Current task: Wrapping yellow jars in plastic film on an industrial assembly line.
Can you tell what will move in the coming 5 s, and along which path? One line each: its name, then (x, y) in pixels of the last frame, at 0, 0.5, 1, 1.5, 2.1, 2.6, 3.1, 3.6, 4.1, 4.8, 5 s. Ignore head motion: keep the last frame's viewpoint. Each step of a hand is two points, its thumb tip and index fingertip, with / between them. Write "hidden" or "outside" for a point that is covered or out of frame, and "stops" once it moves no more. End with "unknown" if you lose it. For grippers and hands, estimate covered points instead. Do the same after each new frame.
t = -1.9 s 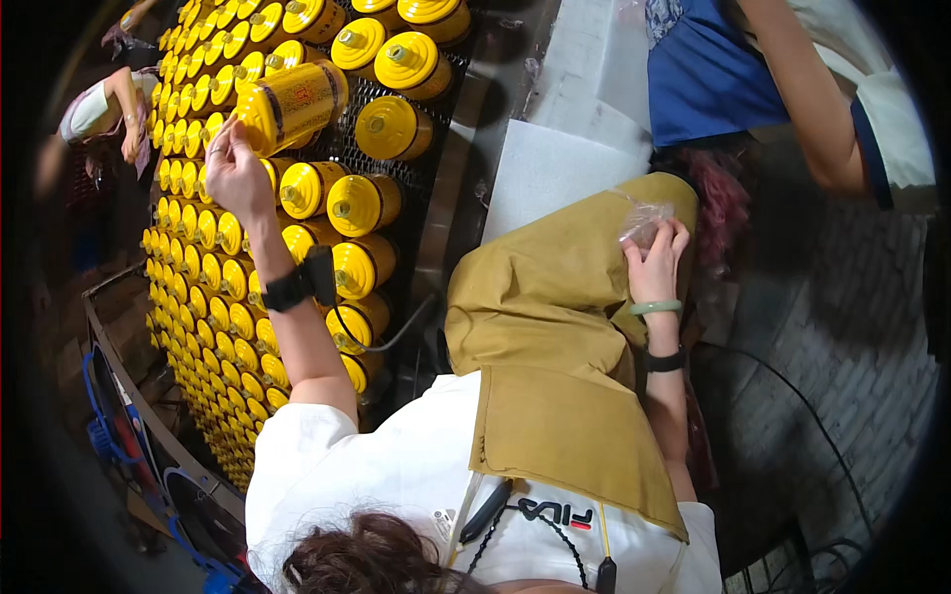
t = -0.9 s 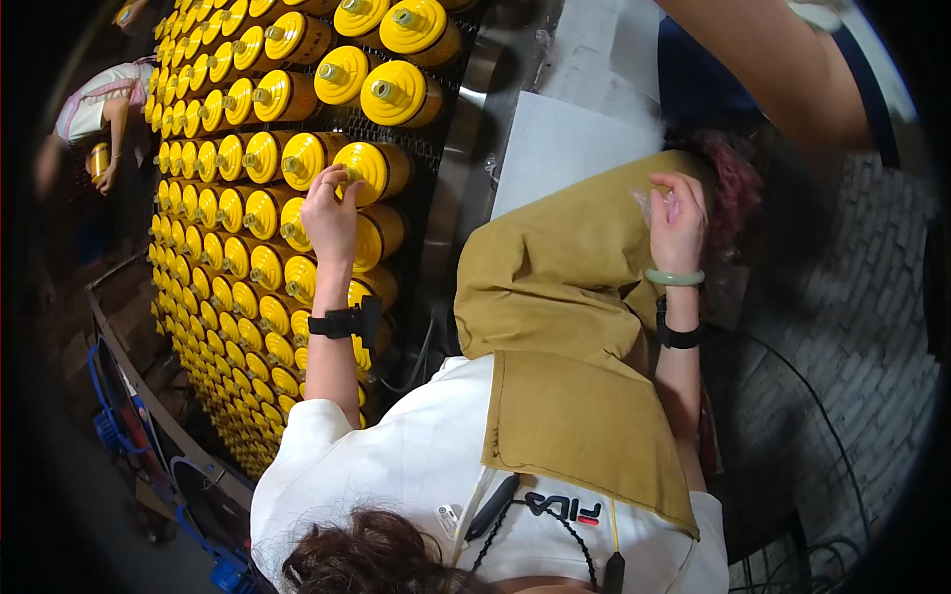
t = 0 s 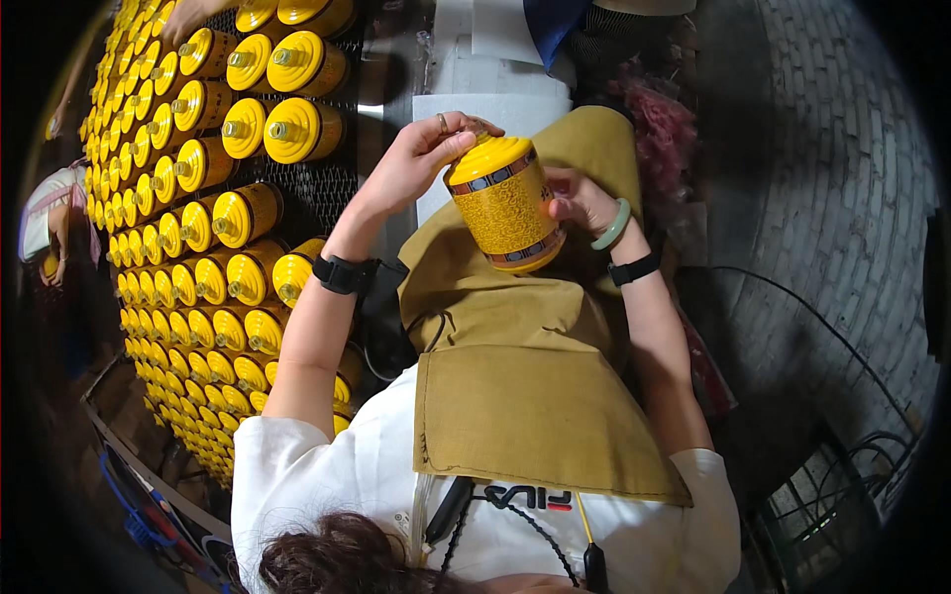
yellow lidded jar: (504, 203) (504, 195) (507, 200) (500, 161) (441, 171) (308, 208) (306, 195) stops
yellow lidded jar: (245, 214) (245, 214) (245, 214) (245, 214) (245, 214) (245, 214) (244, 214) (226, 219) (383, 168) (490, 228) (493, 231)
crumpled clear pinkish plastic film: (565, 178) (556, 193) (530, 206) (503, 221) (613, 185) (559, 195) (557, 190) (584, 193) (574, 205) (547, 228) (539, 235)
left hand: (473, 137)/(486, 145) (477, 133)/(475, 133) (477, 134)/(469, 134) (432, 135)/(446, 138) (368, 160)/(382, 156) (289, 213)/(285, 211) (229, 219)/(214, 220) (196, 228)/(195, 219) (325, 173)/(326, 164) (453, 179)/(450, 180) (453, 176)/(450, 180)
right hand: (543, 218)/(512, 184) (521, 196)/(526, 164) (532, 188)/(538, 177) (526, 223)/(516, 218) (681, 152)/(663, 112) (574, 194)/(586, 164) (564, 194)/(565, 176) (594, 194)/(577, 180) (560, 191)/(550, 188) (510, 239)/(512, 222) (511, 240)/(516, 225)

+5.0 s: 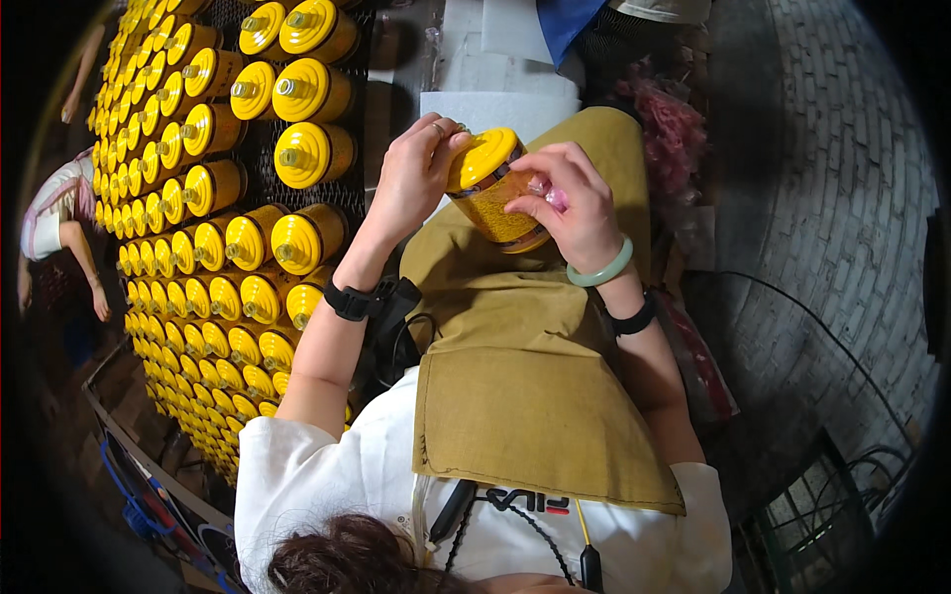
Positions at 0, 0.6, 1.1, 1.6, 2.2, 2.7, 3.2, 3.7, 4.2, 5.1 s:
yellow lidded jar: (499, 190) (498, 151) (463, 163) (202, 176) (251, 159) stops
yellow lidded jar: (306, 241) (306, 241) (306, 241) (306, 241) (306, 241) (305, 239) (427, 238) (496, 230) (496, 222) (445, 213)
crumpled clear pinkish plastic film: (547, 193) (495, 213) (630, 151) (575, 172) (574, 186) hidden hidden hidden hidden hidden
crumpled clear pinkish plastic film: hidden hidden hidden hidden hidden hidden hidden hidden (498, 224) (611, 187)
left hand: (461, 135)/(458, 141) (427, 122)/(437, 125) (379, 140)/(398, 133) (170, 210)/(169, 204) (245, 176)/(232, 176) (291, 250)/(281, 248) (369, 198)/(385, 191) (456, 174)/(475, 169) (450, 168)/(461, 167) (370, 196)/(383, 187)
right hand: (518, 198)/(524, 181) (518, 217)/(510, 213) (658, 136)/(651, 77) (574, 191)/(567, 183) (577, 196)/(575, 188) (697, 170)/(704, 161) (489, 234)/(486, 195) (517, 236)/(522, 213) (526, 219)/(534, 219) (638, 182)/(645, 116)

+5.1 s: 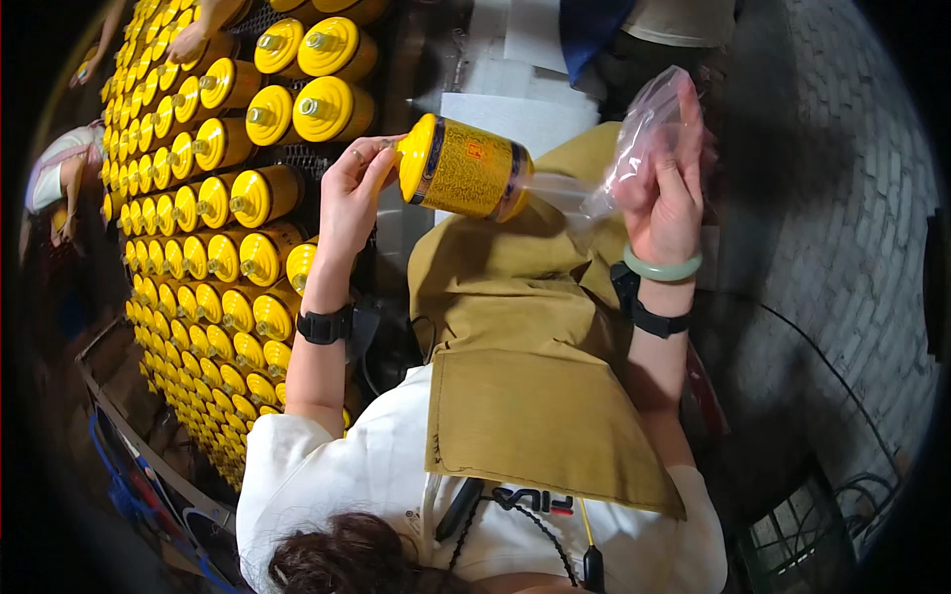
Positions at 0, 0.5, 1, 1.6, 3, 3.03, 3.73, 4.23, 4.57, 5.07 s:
yellow lidded jar: (465, 168) (324, 187) stops
yellow lidded jar: (264, 196) (264, 196) (265, 193) (324, 173) (517, 197) (516, 197) (462, 182) (219, 197) (267, 180) (268, 183)
crumpled clear pinkish plastic film: (635, 151) (559, 197) (590, 207) (587, 207) (531, 219) (530, 219) (605, 214) (571, 213) (573, 219) (579, 226)
left hand: (388, 150)/(401, 144) (310, 190)/(304, 187) (245, 201)/(236, 204) (247, 167)/(261, 149) (466, 151)/(462, 157) (464, 151)/(461, 158) (385, 151)/(401, 146) (182, 213)/(184, 209) (251, 174)/(247, 176) (311, 276)/(297, 271)
right hand: (662, 147)/(669, 87) (560, 184)/(578, 194) (596, 199)/(588, 204) (577, 193)/(565, 183) (556, 211)/(555, 207) (557, 208)/(554, 206) (679, 183)/(644, 143) (590, 225)/(583, 199) (601, 214)/(582, 209) (575, 212)/(573, 206)

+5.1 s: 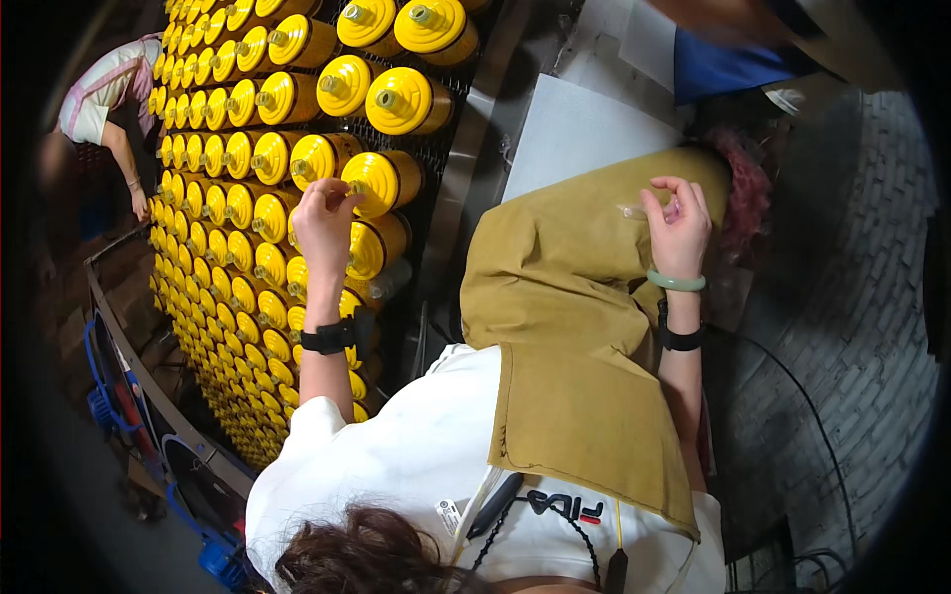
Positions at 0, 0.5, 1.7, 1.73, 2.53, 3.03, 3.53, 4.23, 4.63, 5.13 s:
yellow lidded jar: (380, 181) (476, 181) (614, 210) (615, 206) (583, 201) (441, 172) (401, 164) stops
yellow lidded jar: (322, 159) (322, 159) (322, 159) (322, 159) (322, 159) (322, 159) (322, 159) (354, 144) (577, 241) (591, 247)
crumpled clear pinkish plastic film: (658, 211) (677, 216) (639, 220) (642, 222) (714, 209) (635, 231) (642, 215) (657, 229) (628, 250) (639, 261)
left hand: (363, 198)/(350, 189) (404, 157)/(415, 155) (583, 141)/(578, 144) (580, 138)/(575, 142) (524, 130)/(529, 136) (391, 165)/(389, 162) (331, 161)/(320, 161) (270, 125)/(288, 109) (553, 161)/(554, 167) (576, 180)/(572, 173)
right hand: (658, 196)/(657, 190) (647, 197)/(646, 184) (649, 216)/(655, 218) (652, 219)/(657, 222) (749, 208)/(748, 165) (624, 239)/(648, 207) (661, 229)/(652, 219) (669, 229)/(654, 215) (598, 240)/(612, 221) (605, 254)/(619, 225)

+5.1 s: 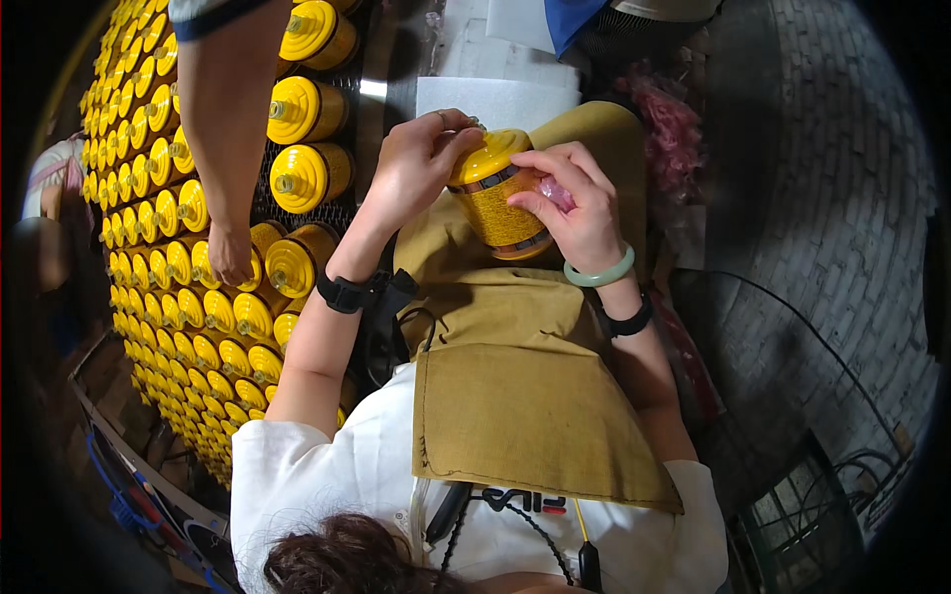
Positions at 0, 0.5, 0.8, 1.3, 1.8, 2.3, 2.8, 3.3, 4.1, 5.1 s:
yellow lidded jar: (501, 195) (506, 198) (506, 196) (506, 193) (493, 163) (414, 155) (229, 198) (255, 181) hidden hidden
yellow lidded jar: hidden hidden hidden hidden hidden hidden (383, 398) (383, 398) (383, 398) (410, 390)
crumpled clear pinkish plastic film: (554, 192) (557, 201) (546, 194) (537, 210) (595, 115) (600, 213) (542, 233) (547, 235) (560, 230) (535, 196)
left hand: (471, 135)/(468, 132) (475, 137)/(470, 134) (473, 138)/(465, 136) (471, 137)/(462, 140) (398, 125)/(422, 127) (312, 158)/(335, 148) (203, 208)/(204, 206) (250, 184)/(244, 181) (295, 270)/(282, 271) (386, 378)/(392, 401)
right hand: (518, 196)/(519, 160) (521, 197)/(528, 174) (530, 192)/(533, 181) (538, 207)/(536, 198) (594, 138)/(592, 127) (597, 212)/(601, 175) (589, 203)/(558, 184) (586, 188)/(560, 178) (571, 196)/(562, 190) (514, 158)/(506, 156)

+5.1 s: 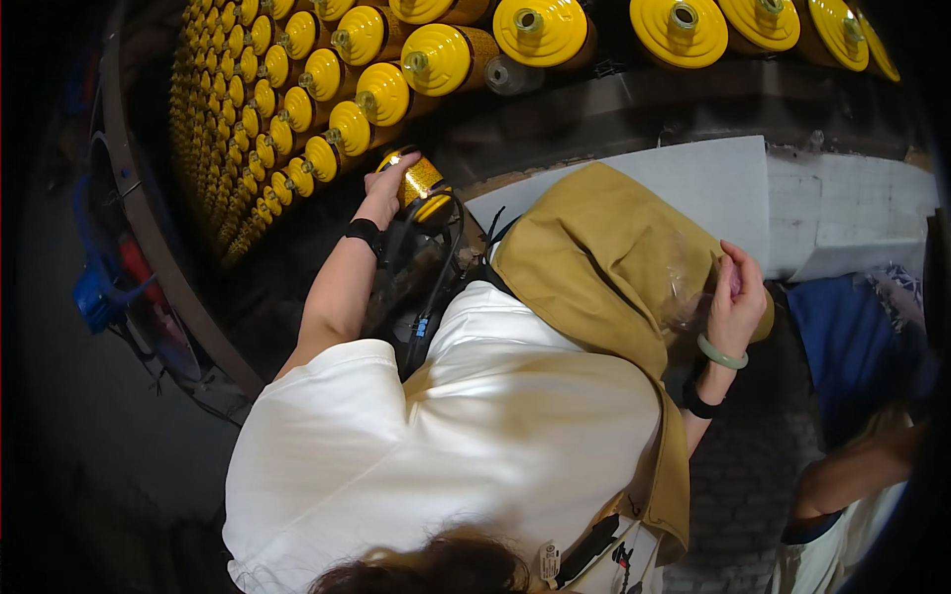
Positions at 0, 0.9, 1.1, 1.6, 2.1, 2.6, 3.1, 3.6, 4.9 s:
yellow lidded jar: (418, 184) (452, 254) (453, 254) (457, 250) (461, 244) hidden hidden hidden hidden
crumpled clear pinkish plastic film: (698, 285) (697, 288) (696, 288) (694, 283) (688, 293) (695, 289) (729, 300) (683, 321) hidden
left hand: (416, 156)/(390, 167) (445, 282)/(432, 245) (446, 278)/(434, 241) (472, 260)/(458, 236) (453, 257)/(457, 225) (471, 226)/(469, 204) (424, 185)/(421, 168) (535, 26)/(524, 10) outside
right hand: (729, 259)/(728, 247) (726, 255)/(723, 245) (726, 256)/(723, 244) (725, 260)/(723, 248) (718, 265)/(721, 252) (730, 278)/(737, 264) (751, 296)/(762, 280) (704, 338)/(714, 327) (414, 267)/(414, 261)

